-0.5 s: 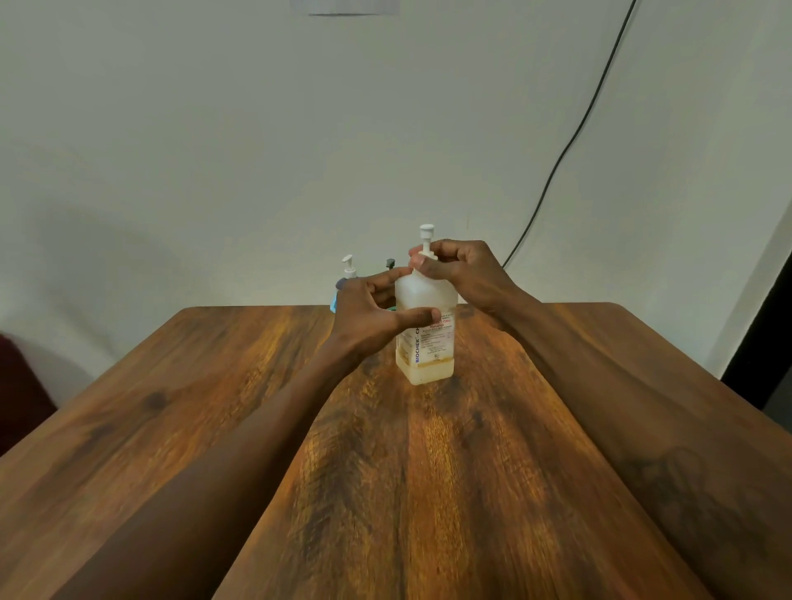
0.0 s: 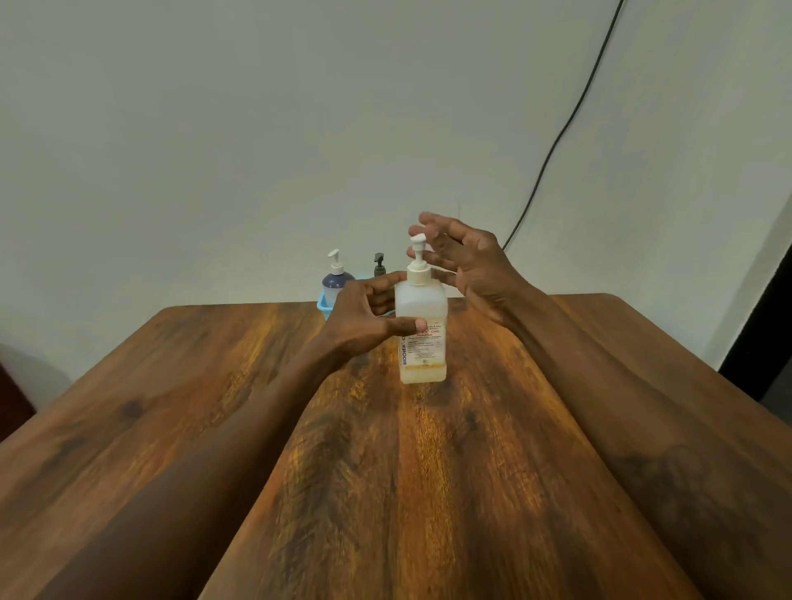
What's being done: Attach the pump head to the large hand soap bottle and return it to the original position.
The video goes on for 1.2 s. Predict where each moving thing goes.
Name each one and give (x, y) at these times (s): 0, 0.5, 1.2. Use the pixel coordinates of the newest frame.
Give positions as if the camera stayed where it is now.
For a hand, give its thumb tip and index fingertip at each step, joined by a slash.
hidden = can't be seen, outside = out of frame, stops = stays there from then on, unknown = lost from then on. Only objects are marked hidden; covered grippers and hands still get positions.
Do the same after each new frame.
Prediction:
large translucent soap bottle with white pump: (422, 329) (435, 326) (482, 289)
left hand: (422, 326)/(408, 281) (448, 324)/(422, 287) (491, 286)/(482, 260)
right hand: (426, 234)/(421, 227) (429, 244)/(442, 252) (475, 252)/(491, 242)

